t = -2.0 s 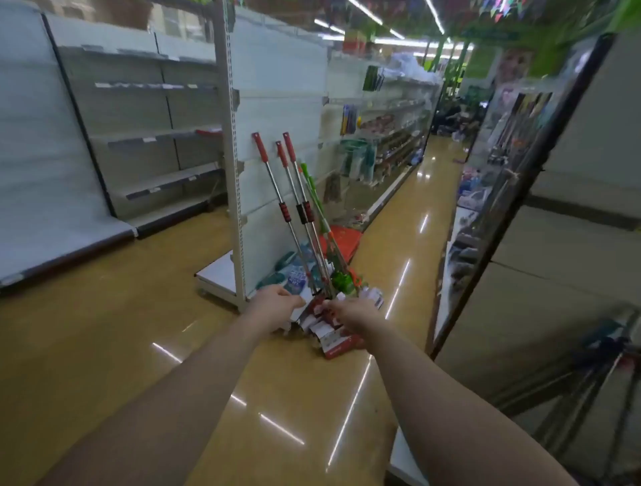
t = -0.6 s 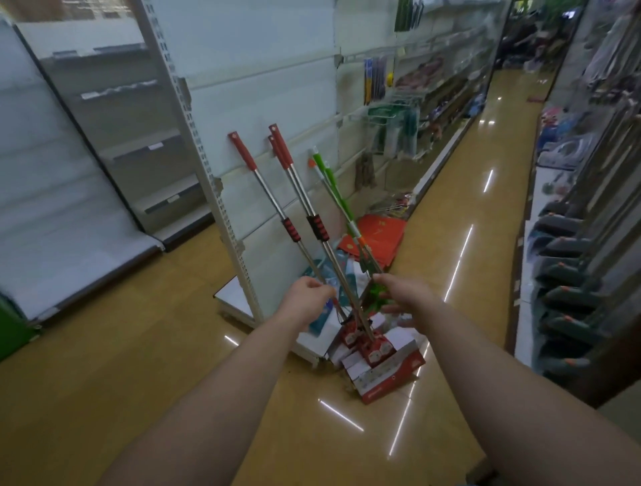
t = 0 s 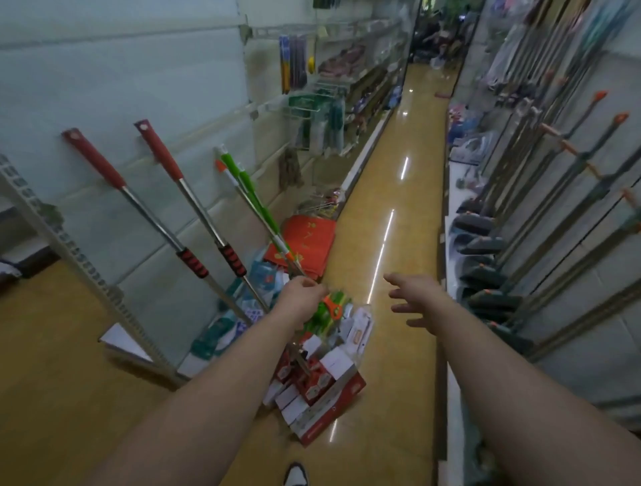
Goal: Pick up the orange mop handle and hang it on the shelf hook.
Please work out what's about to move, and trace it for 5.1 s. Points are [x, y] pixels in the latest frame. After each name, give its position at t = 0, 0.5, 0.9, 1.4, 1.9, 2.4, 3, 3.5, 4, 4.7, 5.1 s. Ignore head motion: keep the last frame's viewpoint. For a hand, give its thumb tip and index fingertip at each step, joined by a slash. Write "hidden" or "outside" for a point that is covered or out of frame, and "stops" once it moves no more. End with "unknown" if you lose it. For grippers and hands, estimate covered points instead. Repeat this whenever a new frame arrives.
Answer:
left hand: [329, 282]/[319, 286] [317, 227]/[311, 232] [330, 206]/[324, 212] [377, 174]/[371, 179] [362, 161]/[358, 166] [324, 153]/[320, 158] [311, 151]/[308, 154] [302, 162]/[297, 168] [292, 187]/[288, 194] [294, 206]/[290, 214] [296, 205]/[293, 216]
right hand: [383, 275]/[388, 287] [345, 221]/[353, 229] [349, 202]/[354, 211] [397, 172]/[398, 182] [380, 150]/[381, 156] [337, 140]/[339, 144] [310, 145]/[311, 150] [294, 160]/[299, 160] [274, 182]/[277, 185] [262, 209]/[258, 213] [259, 207]/[259, 213]

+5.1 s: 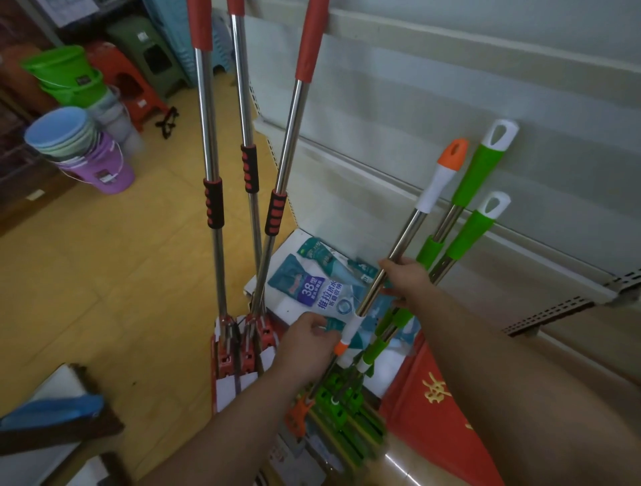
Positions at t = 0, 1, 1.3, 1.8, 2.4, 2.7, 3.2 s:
mop with orange and white handle: [351, 329] [319, 362] [310, 374] [321, 394] [335, 402] [338, 412] [316, 422]
left hand: [342, 331]/[329, 324] [281, 411]/[290, 389] [245, 437]/[262, 425] [242, 474]/[262, 453] [274, 485]/[288, 464] outside/[288, 476] outside
right hand: [380, 259]/[382, 264] [263, 377]/[275, 383] [220, 418]/[230, 427] [209, 465]/[226, 469] outside/[246, 475] outside/[257, 481] outside

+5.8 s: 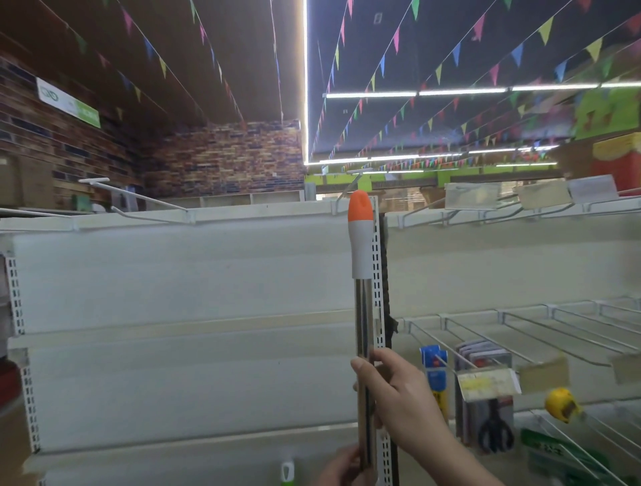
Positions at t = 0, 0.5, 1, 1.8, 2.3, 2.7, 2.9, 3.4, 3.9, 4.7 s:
mop with orange and white handle: hidden hidden [371, 422] [374, 433] [373, 425] [374, 417] [382, 416] [374, 396] [360, 389] [354, 380]

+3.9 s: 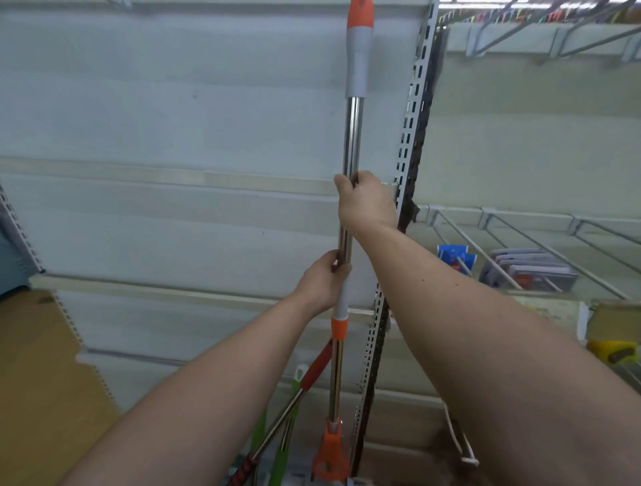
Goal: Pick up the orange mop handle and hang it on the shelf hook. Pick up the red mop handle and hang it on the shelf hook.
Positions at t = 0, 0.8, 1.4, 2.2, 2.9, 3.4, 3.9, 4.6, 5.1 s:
mop with red handle: [243, 470] [243, 470] [243, 470] [243, 470] [243, 470] [215, 470] outside outside outside
left hand: [348, 260]/[344, 255] [345, 257]/[342, 254] [349, 257]/[347, 254] [301, 337]/[298, 329] [241, 406]/[240, 401] [156, 447]/[165, 444] [104, 456]/[113, 452] outside outside
right hand: [341, 171]/[346, 188] [341, 177]/[347, 186] [342, 177]/[346, 190] [343, 290]/[353, 290] [287, 397]/[294, 413] [276, 388]/[285, 399] [214, 407]/[228, 414] outside outside

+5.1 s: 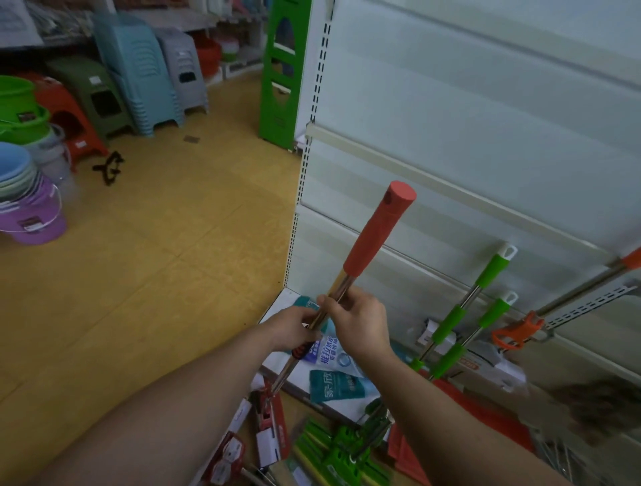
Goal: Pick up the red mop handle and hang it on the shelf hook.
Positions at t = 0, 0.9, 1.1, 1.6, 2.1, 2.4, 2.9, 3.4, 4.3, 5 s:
mop with red handle: [303, 346] [274, 359] [280, 353] [303, 334] [325, 293] [335, 268] hidden hidden [333, 127] [340, 137]
left hand: [319, 333]/[324, 325] [290, 343]/[280, 352] [300, 330]/[293, 330] [327, 306]/[322, 302] [328, 303]/[332, 284] [342, 281]/[350, 260] unknown
right hand: [323, 294]/[326, 300] [276, 308]/[286, 312] [284, 289]/[296, 297] [315, 238]/[321, 245] [355, 167]/[354, 170] [370, 130]/[372, 123] unknown

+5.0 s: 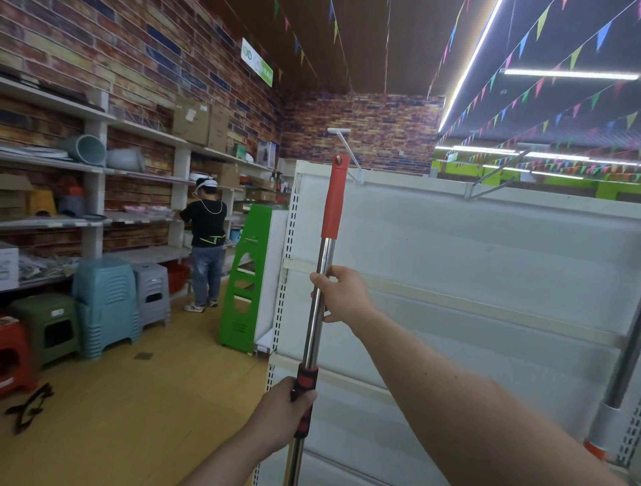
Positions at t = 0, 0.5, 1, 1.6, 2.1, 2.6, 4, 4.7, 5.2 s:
mop with red handle: [303, 401] [306, 389] [319, 366] [327, 350] [325, 342] [326, 337] [330, 338] stops
left hand: [315, 387]/[310, 393] [317, 372]/[311, 377] [328, 354]/[325, 358] [334, 338]/[332, 344] [333, 332]/[329, 337] [334, 328]/[331, 330] [327, 347]/[326, 341] [379, 447]/[367, 438] outside
right hand: [315, 272]/[313, 277] [317, 274]/[317, 280] [328, 268]/[328, 274] [335, 264]/[335, 269] [335, 262]/[335, 266] [337, 262]/[337, 267] [335, 317]/[343, 310] [403, 407]/[401, 413] outside

